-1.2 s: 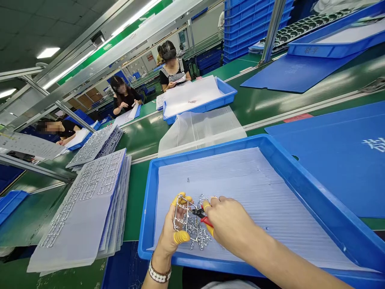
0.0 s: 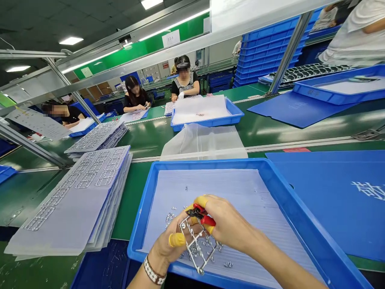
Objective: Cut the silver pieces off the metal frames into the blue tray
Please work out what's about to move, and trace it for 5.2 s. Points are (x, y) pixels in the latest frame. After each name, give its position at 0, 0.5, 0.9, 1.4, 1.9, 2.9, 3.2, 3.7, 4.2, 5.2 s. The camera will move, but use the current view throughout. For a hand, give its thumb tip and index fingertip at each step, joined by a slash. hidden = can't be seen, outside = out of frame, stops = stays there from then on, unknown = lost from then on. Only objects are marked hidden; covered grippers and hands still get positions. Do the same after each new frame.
red-handled cutters: (200, 215) (201, 221) (201, 222) (202, 221) (197, 228) (200, 228) (201, 232) (199, 230) (198, 230) (201, 221)
silver sprue frame: (199, 243) (189, 230) (190, 230) (188, 227) (184, 219) (184, 220) (183, 218) (184, 218) (184, 219) (184, 222)
left hand: (182, 240)/(199, 208) (185, 248)/(186, 204) (188, 247)/(187, 204) (185, 243)/(185, 203) (186, 236)/(184, 200) (179, 231)/(180, 198) (175, 226)/(178, 197) (178, 228)/(178, 198) (179, 228)/(177, 196) (175, 229)/(179, 198)
right hand: (209, 218)/(201, 215) (205, 223)/(205, 221) (204, 225)/(204, 219) (205, 224)/(205, 219) (200, 230)/(200, 225) (203, 232)/(203, 224) (207, 235)/(205, 229) (206, 235)/(204, 227) (204, 234)/(204, 228) (205, 224)/(206, 219)

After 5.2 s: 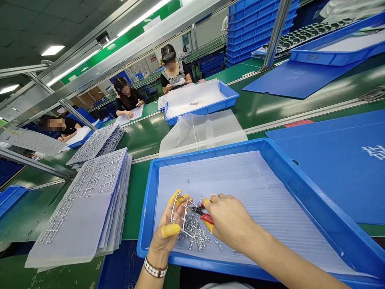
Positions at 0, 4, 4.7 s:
red-handled cutters: (203, 213) (182, 207) (213, 202)
silver sprue frame: (49, 233) (116, 220) (188, 225)
left hand: (176, 226)/(178, 193) (116, 216)/(117, 214) (173, 225)/(184, 198)
right hand: (207, 215)/(208, 210) (171, 217)/(172, 204) (199, 206)/(205, 207)

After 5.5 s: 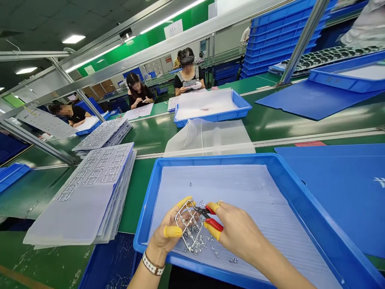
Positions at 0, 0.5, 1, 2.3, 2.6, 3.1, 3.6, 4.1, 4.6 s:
red-handled cutters: (209, 217) (206, 217) (206, 216) (200, 223) (201, 223) (201, 230) (200, 228) (200, 227) (203, 218)
silver sprue frame: (189, 226) (189, 225) (190, 226) (188, 220) (188, 219) (183, 214) stops
left hand: (178, 230)/(188, 199) (180, 231)/(188, 202) (184, 236)/(191, 202) (185, 234)/(187, 198) (187, 235)/(187, 199) (174, 219)/(180, 194) (176, 222)/(181, 194) (176, 221)/(180, 193) (173, 221)/(180, 197)
right hand: (211, 219)/(208, 212) (209, 220)/(210, 219) (208, 219)/(210, 218) (203, 227)/(204, 224) (204, 227)/(207, 228) (206, 234)/(207, 230) (204, 231)/(205, 227) (205, 230)/(207, 228) (206, 220)/(208, 218)

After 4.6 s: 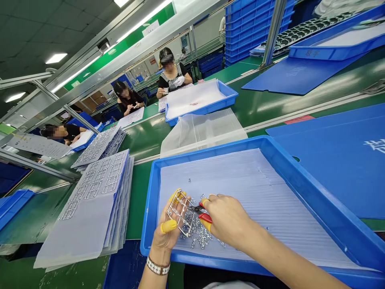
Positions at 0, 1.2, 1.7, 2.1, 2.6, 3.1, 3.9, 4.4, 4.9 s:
red-handled cutters: (202, 213) (221, 207) (215, 196) (207, 201) (204, 212) (202, 210) (202, 210) (202, 212) (198, 218)
silver sprue frame: (181, 214) (190, 212) (203, 231) (195, 238) (187, 224) (188, 223) (189, 221) (186, 217) (185, 215)
left hand: (171, 221)/(177, 196) (198, 230)/(170, 197) (175, 229)/(191, 197) (176, 240)/(195, 199) (182, 238)/(184, 196) (187, 238)/(186, 197) (191, 237)/(187, 197) (183, 230)/(183, 194) (186, 230)/(182, 194)
right hand: (205, 214)/(207, 211) (205, 206)/(209, 208) (200, 202)/(206, 199) (193, 207)/(198, 206) (207, 214)/(205, 210) (204, 213)/(205, 210) (205, 211)/(206, 209) (204, 214)/(206, 211) (200, 220)/(202, 216)

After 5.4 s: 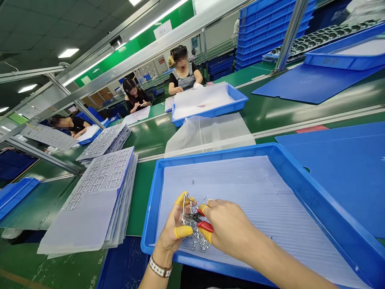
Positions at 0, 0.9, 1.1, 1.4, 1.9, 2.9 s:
left hand: (192, 230)/(188, 194) (180, 221)/(181, 191) (182, 222)/(182, 191) (182, 221)/(181, 193) (185, 223)/(182, 192) (181, 225)/(183, 193)

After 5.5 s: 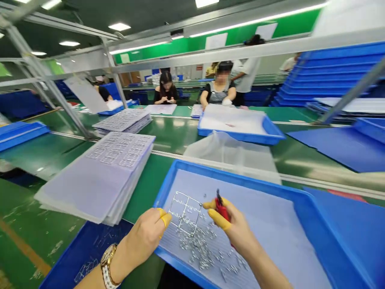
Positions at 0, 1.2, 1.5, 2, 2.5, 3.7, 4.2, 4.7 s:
red-handled cutters: (221, 209) (235, 235) (230, 236) (230, 235) (231, 237) (224, 244) (229, 250) (227, 248)
silver sprue frame: hidden (250, 246) (250, 249) (248, 250) (245, 248) (242, 241) (233, 234) (234, 235)
right hand: (213, 208)/(209, 207) (236, 238)/(233, 230) (233, 241)/(231, 236) (234, 239)/(234, 238) (235, 240)/(236, 243) (228, 249)/(229, 246) (233, 254)/(232, 249) (232, 254)/(232, 249)

